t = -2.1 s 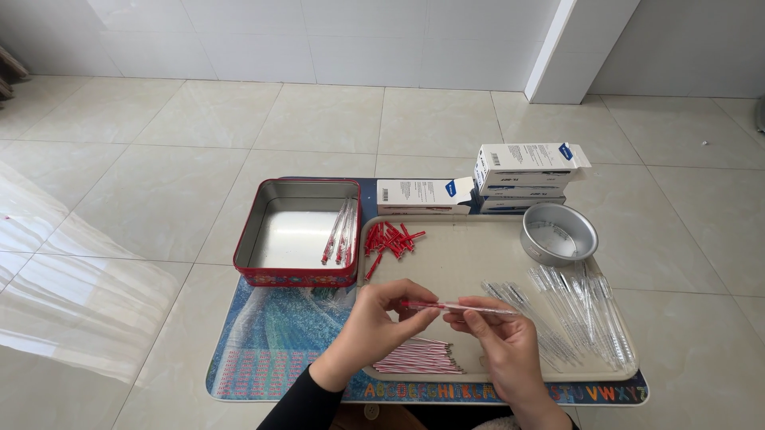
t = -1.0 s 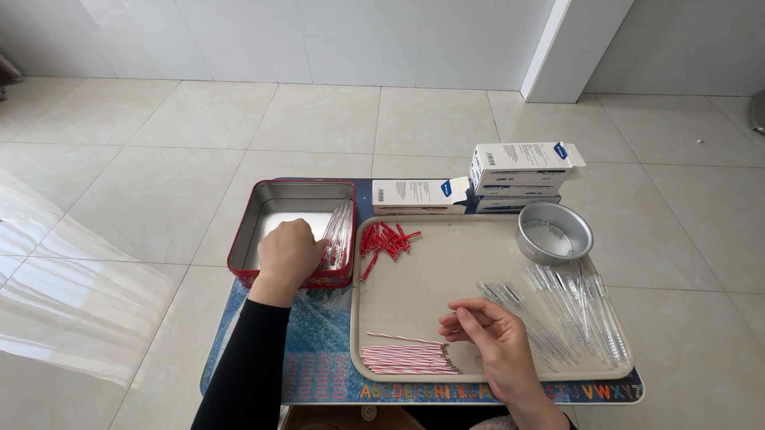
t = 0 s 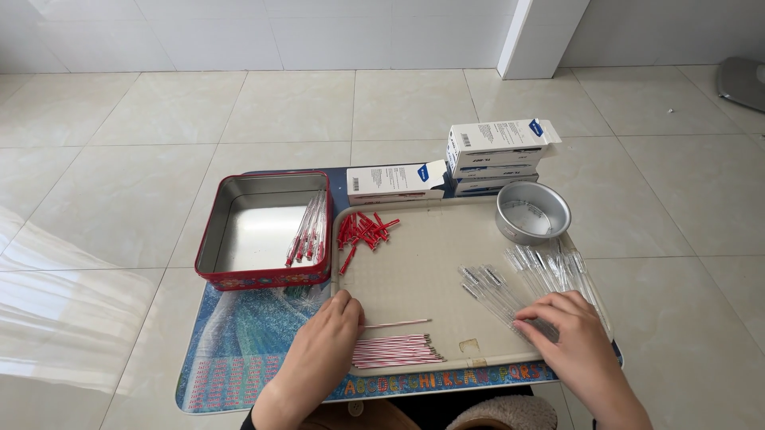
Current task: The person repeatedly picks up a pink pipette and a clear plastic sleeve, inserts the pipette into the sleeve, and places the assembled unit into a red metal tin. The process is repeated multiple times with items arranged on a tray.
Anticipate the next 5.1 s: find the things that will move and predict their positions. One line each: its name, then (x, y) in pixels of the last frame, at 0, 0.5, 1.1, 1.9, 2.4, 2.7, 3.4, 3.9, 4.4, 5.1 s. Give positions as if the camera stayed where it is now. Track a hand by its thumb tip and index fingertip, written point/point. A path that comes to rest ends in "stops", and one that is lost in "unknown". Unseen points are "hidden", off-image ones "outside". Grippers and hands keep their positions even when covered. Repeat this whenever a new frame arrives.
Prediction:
pink striped refill: (392, 324) (395, 299) (367, 291) (443, 311) hidden hidden hidden hidden hidden hidden
clear plastic pen barrel: (500, 315) (483, 295) (466, 300) (455, 309) (455, 293) (451, 294) (459, 295) (455, 296) (452, 305) (459, 310)
red pen clicker: (349, 259) (349, 259) (349, 259) (349, 259) (352, 263) (389, 279) (392, 303) (400, 305) (401, 311) (424, 321)
left hand: (358, 325)/(355, 328) (355, 299)/(361, 296) (314, 287)/(326, 282) (406, 310)/(409, 318) (338, 286)/(340, 285) (374, 291)/(374, 291) (376, 310)/(377, 315) (384, 314)/(388, 313) (385, 314)/(396, 301) (409, 330)/(418, 319)
right hand: (517, 326)/(516, 321) (511, 312)/(509, 310) (501, 312)/(493, 312) (466, 311)/(450, 302) (458, 290)/(448, 291) (455, 293)/(441, 289) (462, 292)/(446, 292) (455, 295)/(439, 294) (453, 301)/(438, 300) (442, 313)/(433, 310)

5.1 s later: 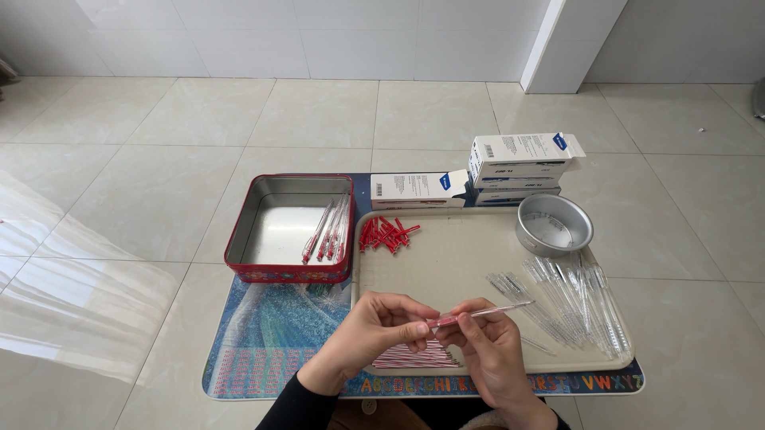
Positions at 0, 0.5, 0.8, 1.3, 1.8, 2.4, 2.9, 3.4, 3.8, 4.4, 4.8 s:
clear plastic pen barrel: (478, 314) (471, 316) (475, 316) (471, 317) (473, 320) (299, 231) (315, 226) (322, 229) stops
pink striped refill: hidden hidden hidden hidden hidden hidden hidden hidden (406, 342) (408, 340) (401, 326)
clear plastic pen barrel: hidden hidden hidden hidden hidden hidden hidden (521, 309) (523, 305) (518, 307) (474, 307)
left hand: (430, 329)/(438, 320) (424, 327)/(438, 321) (427, 328)/(433, 328) (428, 336)/(431, 326) (434, 345)/(433, 335) (301, 244)/(298, 251) (307, 246)/(304, 244) (364, 276)/(372, 260) (379, 282)/(378, 268) (390, 338)/(385, 341) (385, 323)/(376, 326)
right hand: (462, 315)/(453, 313) (464, 318)/(453, 314) (461, 320)/(449, 317) (460, 322)/(446, 310) (461, 325)/(442, 314) (530, 309)/(523, 297) (579, 304)/(574, 295) (544, 324)/(540, 312) (528, 323)/(529, 314) (525, 317)/(520, 305) (481, 322)/(480, 303)

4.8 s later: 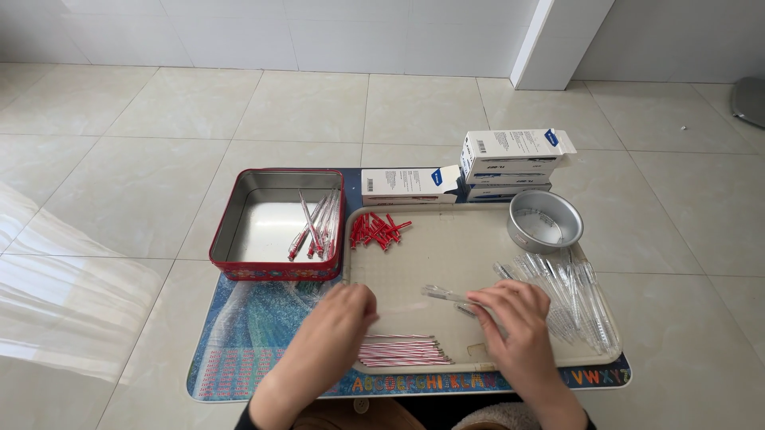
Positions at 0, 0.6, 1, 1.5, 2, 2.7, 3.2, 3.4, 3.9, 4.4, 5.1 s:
pink striped refill: (391, 320) (377, 292) (406, 298) hidden hidden hidden hidden hidden hidden hidden hidden
red pen clicker: hidden hidden hidden hidden (393, 245) (405, 284) (420, 293) (424, 293) (427, 285) (433, 297) (426, 311)
left hand: (374, 316)/(366, 320) (345, 296)/(359, 297) (390, 297)/(394, 298) (375, 250)/(384, 237) (400, 259)/(399, 248) (393, 285)/(399, 282) (403, 290)/(404, 287) (409, 292)/(404, 291) (407, 288)/(412, 282) (419, 302)/(422, 285) (430, 313)/(424, 304)
right hand: (471, 314)/(470, 295) (467, 307)/(460, 296) (462, 311)/(456, 302) (473, 309)/(469, 298) (469, 311)/(466, 300) (474, 309)/(470, 299) (473, 312)/(470, 299) (471, 310)/(469, 300) (474, 307)/(471, 297) (467, 313)/(463, 301) (457, 318)/(451, 310)

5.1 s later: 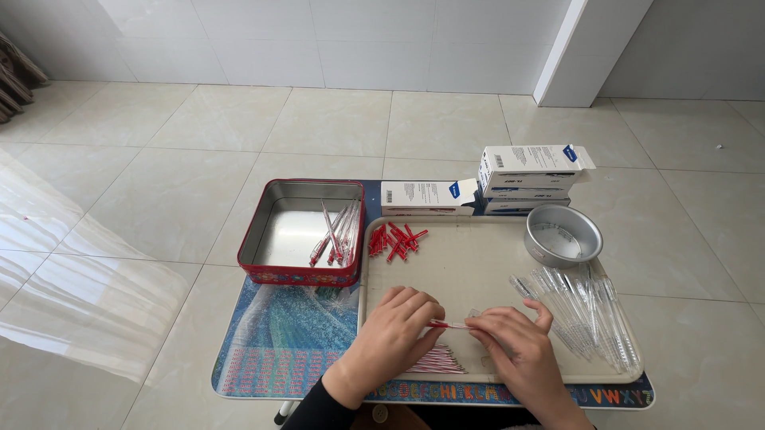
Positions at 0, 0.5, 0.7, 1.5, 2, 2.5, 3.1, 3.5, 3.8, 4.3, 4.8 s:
clear plastic pen barrel: (471, 327) (469, 319) (473, 313) (467, 323) (343, 222) (338, 233) hidden hidden hidden hidden hidden
red pen clicker: (440, 325) (441, 309) (447, 299) (443, 322) hidden hidden hidden hidden hidden hidden hidden
left hand: (444, 327)/(438, 318) (430, 310)/(432, 290) (431, 311)/(430, 293) (446, 322)/(441, 319) (332, 238)/(325, 248) (321, 245)/(309, 267) (384, 273)/(390, 258) (377, 279)/(385, 260) (380, 275)/(385, 268) (392, 344)/(386, 337) (392, 337)/(385, 341)
right hand: (472, 334)/(466, 325) (481, 330)/(478, 321) (486, 327)/(484, 317) (473, 330)/(465, 322) (482, 325)/(487, 300) (502, 317)/(498, 310) (576, 321)/(570, 314) (566, 325)/(561, 317) (576, 329)/(568, 319) (549, 335)/(548, 327) (550, 329)/(549, 328)

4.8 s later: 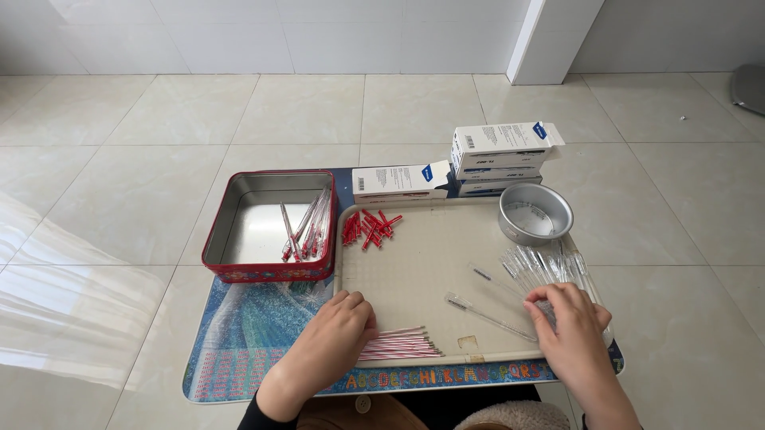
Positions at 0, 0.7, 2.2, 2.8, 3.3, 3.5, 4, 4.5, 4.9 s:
pink striped refill: (390, 331) (396, 300) (431, 289) hidden hidden hidden hidden hidden hidden
clear plastic pen barrel: (504, 289) (494, 301) (447, 289) (464, 289) stops
red pen clicker: hidden hidden hidden hidden hidden hidden (380, 258) (392, 291) (404, 297)
left hand: (373, 329)/(367, 334) (369, 307)/(367, 314) (382, 297)/(390, 288) (340, 262)/(341, 261) (362, 270)/(364, 249) (362, 264)/(364, 248) (360, 275)/(362, 272) (371, 294)/(376, 294) (385, 302)/(388, 301)
right hand: (528, 308)/(528, 307) (522, 309)/(520, 296) (453, 294)/(444, 280) (459, 298)/(454, 286) (458, 302)/(456, 289) (454, 303)/(452, 291) stops

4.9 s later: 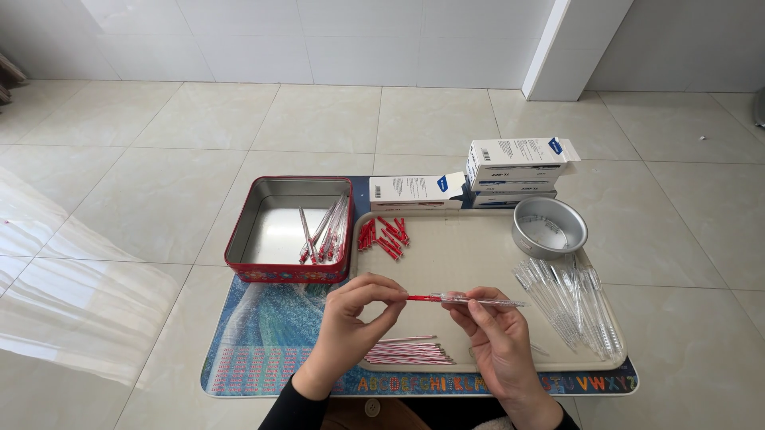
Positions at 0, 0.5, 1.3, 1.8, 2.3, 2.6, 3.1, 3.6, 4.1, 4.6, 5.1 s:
clear plastic pen barrel: (478, 300) (470, 303) (479, 307) (478, 314) (472, 312) (472, 315) (471, 313) (473, 313) (471, 315) (314, 228) (310, 224)
red pen clicker: (423, 299) (438, 304) (445, 309) (445, 318) (442, 316) (441, 323) (440, 323) (442, 326) (440, 323) hidden hidden
left hand: (404, 302)/(408, 301) (415, 309)/(420, 303) (428, 317)/(437, 306) (432, 329)/(438, 316) (425, 319)/(439, 310) (427, 332)/(439, 316) (425, 322)/(439, 317) (428, 335)/(441, 320) (429, 331)/(437, 315) (308, 251)/(304, 247) (378, 301)/(377, 296)
right hand: (471, 305)/(466, 296) (466, 307)/(460, 300) (467, 310)/(462, 304) (456, 311)/(449, 309) (464, 311)/(450, 310) (459, 317)/(445, 318) (457, 314)/(448, 318) (456, 319)/(445, 322) (454, 317)/(446, 321) (549, 302)/(543, 294) (557, 313)/(553, 307)

